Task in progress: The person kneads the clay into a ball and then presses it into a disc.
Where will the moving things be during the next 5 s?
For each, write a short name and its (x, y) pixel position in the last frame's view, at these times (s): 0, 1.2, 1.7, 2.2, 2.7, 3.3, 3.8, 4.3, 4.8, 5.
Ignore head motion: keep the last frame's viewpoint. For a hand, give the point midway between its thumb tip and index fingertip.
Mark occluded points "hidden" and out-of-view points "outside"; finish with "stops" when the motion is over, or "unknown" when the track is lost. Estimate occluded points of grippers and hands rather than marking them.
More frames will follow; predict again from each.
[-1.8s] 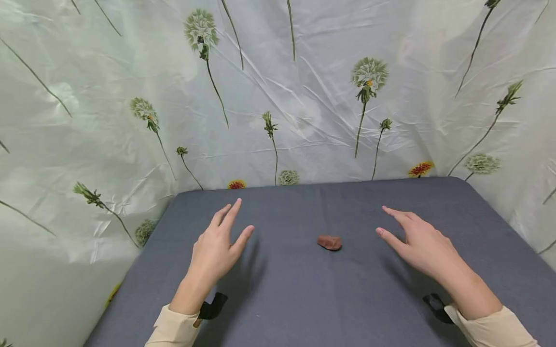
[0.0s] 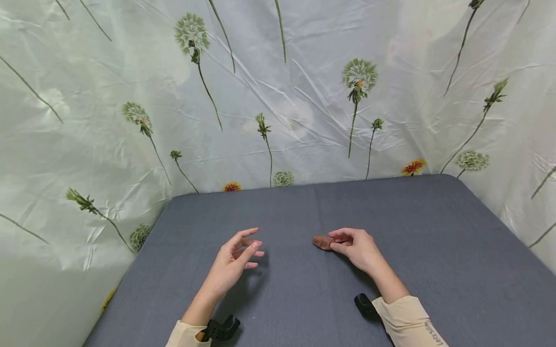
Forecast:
lump of reddish-brown clay: (324, 242) (314, 246) (315, 241) (309, 251) (312, 251) hidden hidden hidden hidden (322, 259)
left hand: (256, 238) (300, 218) (303, 219) (303, 217) (306, 222) (326, 240) (305, 227) (290, 217) (320, 235) (308, 229)
right hand: (328, 243) (321, 247) (321, 241) (310, 253) (314, 250) (332, 235) (313, 250) (298, 271) (328, 245) (325, 248)

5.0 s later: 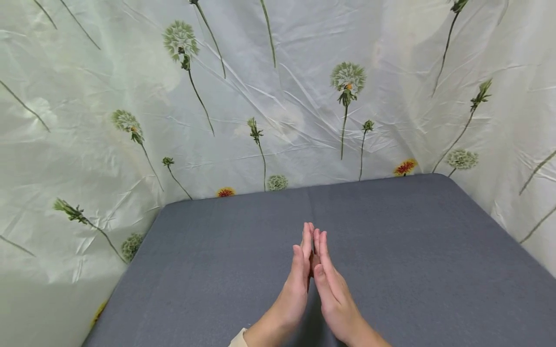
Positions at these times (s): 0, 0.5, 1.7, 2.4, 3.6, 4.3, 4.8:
lump of reddish-brown clay: (314, 262) hidden (293, 276) hidden hidden (274, 268) (279, 261)
left hand: (300, 232) (276, 216) (277, 218) (306, 237) (296, 226) (247, 205) (291, 224)
right hand: (317, 250) (290, 277) (294, 273) (315, 254) (297, 251) (275, 258) (297, 207)

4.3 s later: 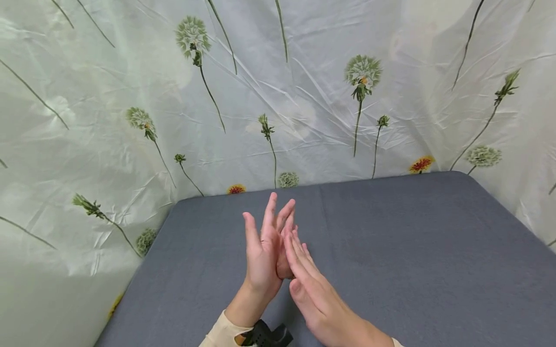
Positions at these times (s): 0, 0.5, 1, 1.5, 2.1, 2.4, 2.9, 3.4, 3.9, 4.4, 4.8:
lump of reddish-brown clay: (286, 267) (291, 259) (295, 252) (300, 251) (305, 250) (304, 250) (303, 249) (302, 249) (307, 249) (312, 248) hidden
left hand: (258, 203) (303, 222) (272, 203) (281, 195) (284, 206) (267, 185) (288, 198) (279, 199) (275, 188) (290, 205) (277, 190)
right hand: (288, 257) (310, 206) (296, 221) (293, 221) (305, 200) (292, 218) (298, 198) (302, 199) (290, 215) (311, 188) (299, 205)

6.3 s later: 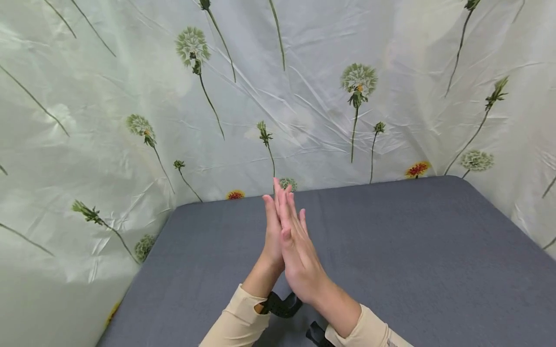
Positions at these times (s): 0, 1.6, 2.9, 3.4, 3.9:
left hand: (266, 186) (291, 201) (289, 208) (276, 199) (274, 181)
right hand: (282, 209) (303, 185) (301, 184) (301, 193) (300, 207)

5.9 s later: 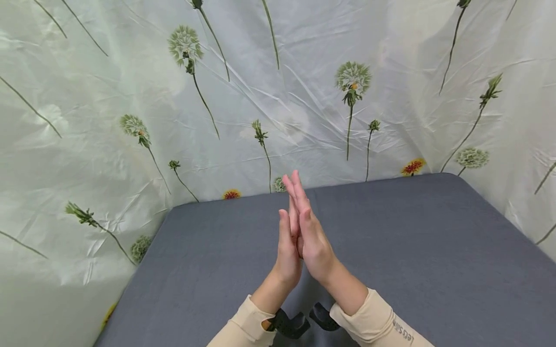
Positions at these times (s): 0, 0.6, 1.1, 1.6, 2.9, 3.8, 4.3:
lump of reddish-brown clay: (300, 251) (307, 254) (297, 253) hidden hidden (302, 256) (310, 259)
left hand: (287, 197) (281, 211) (273, 190) (299, 216) (282, 213) (283, 204) (284, 213)
right hand: (298, 188) (303, 185) (298, 203) (299, 176) (290, 193) (306, 204) (316, 199)

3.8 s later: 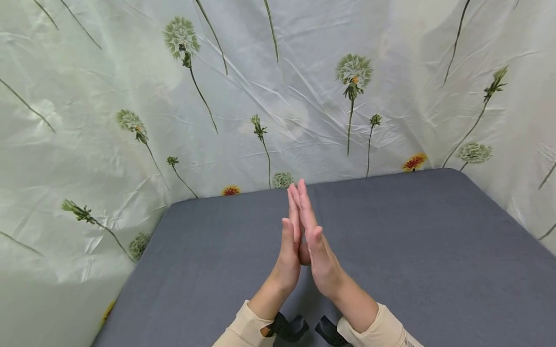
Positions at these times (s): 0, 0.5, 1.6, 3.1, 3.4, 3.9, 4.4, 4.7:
lump of reddish-brown clay: (304, 254) (313, 256) (304, 255) hidden hidden (285, 253) (305, 252) (317, 251)
left hand: (284, 201) (286, 210) (279, 209) (258, 198) (291, 208) (257, 199) (287, 206) (291, 211)
right hand: (308, 201) (318, 196) (308, 202) (276, 225) (307, 201) (288, 212) (301, 204) (320, 191)

